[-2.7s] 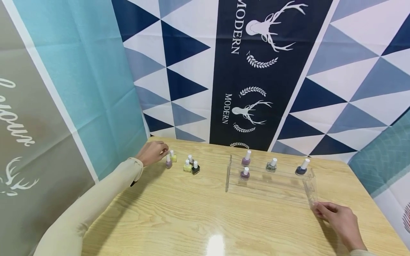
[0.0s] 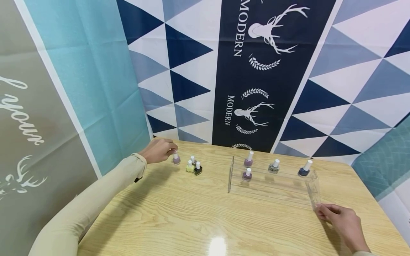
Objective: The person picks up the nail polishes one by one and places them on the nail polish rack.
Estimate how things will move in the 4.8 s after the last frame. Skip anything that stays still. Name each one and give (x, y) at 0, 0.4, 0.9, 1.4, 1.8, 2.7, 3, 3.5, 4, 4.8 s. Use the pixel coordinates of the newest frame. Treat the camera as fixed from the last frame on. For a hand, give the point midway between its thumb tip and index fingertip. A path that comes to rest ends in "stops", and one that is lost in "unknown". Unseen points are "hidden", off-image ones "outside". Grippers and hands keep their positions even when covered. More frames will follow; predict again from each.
light purple nail polish bottle: (176, 159) (179, 158) (185, 156) (191, 157) (195, 158) (204, 160) (207, 161) (214, 162) (220, 163) (228, 165)
left hand: (182, 152) (186, 150) (191, 149) (197, 150) (202, 150) (211, 152) (214, 153) (222, 154) (228, 156) (238, 158)

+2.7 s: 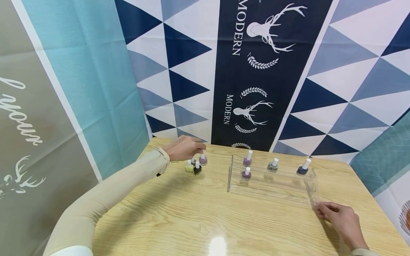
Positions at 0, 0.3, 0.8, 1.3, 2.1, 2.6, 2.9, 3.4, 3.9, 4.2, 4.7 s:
light purple nail polish bottle: (203, 159) (207, 159) (214, 161) (219, 162) (228, 164) (235, 165) (239, 166) (244, 169) (251, 172) (255, 173) (260, 174)
left hand: (210, 151) (213, 152) (221, 153) (227, 155) (237, 157) (245, 158) (249, 160) (254, 162) (261, 166) (265, 167) (270, 168)

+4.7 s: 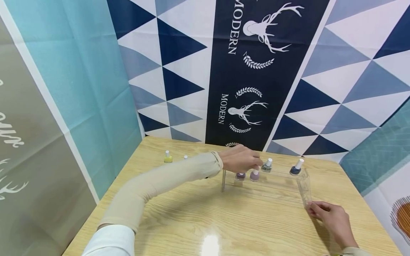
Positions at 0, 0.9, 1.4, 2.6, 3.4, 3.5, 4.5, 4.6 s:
light purple nail polish bottle: (255, 174) (259, 172) (261, 173) (264, 175) stops
left hand: (265, 169) (269, 166) (272, 166) (274, 171) (273, 170) (273, 170) (256, 157) (251, 156)

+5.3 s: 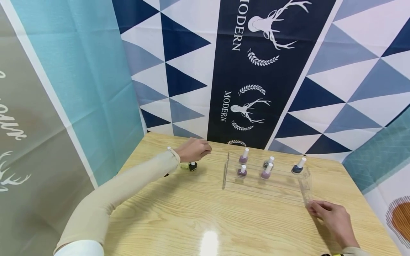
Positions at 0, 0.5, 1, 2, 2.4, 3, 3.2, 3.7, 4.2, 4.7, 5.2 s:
pale yellow nail polish bottle: (184, 166) (184, 166) (184, 166) (184, 164) (182, 164) (181, 167) (181, 168) (184, 169) (188, 169) (192, 168) (197, 168)
left hand: (216, 153) (198, 153) (191, 159) (191, 160) (189, 161) (188, 162) (189, 163) (193, 164) (195, 165) (199, 165) (204, 165)

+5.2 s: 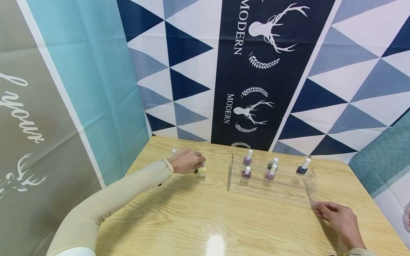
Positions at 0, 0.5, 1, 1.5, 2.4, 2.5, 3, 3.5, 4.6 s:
pale yellow nail polish bottle: (202, 169) (206, 167) (213, 166) (218, 167) (227, 166) (227, 166) (233, 167) (240, 169) (254, 173)
left hand: (208, 166) (213, 164) (220, 164) (225, 164) (235, 162) (236, 162) (242, 163) (250, 165) (263, 170)

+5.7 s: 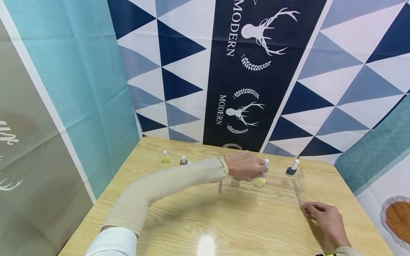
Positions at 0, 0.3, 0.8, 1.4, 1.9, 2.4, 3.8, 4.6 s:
pale yellow nail polish bottle: (260, 180) (262, 180) (269, 181) (277, 179) (284, 179) (290, 178) (294, 176) hidden
left hand: (269, 175) (271, 175) (279, 177) (288, 175) (294, 174) (297, 171) (299, 172) (299, 177)

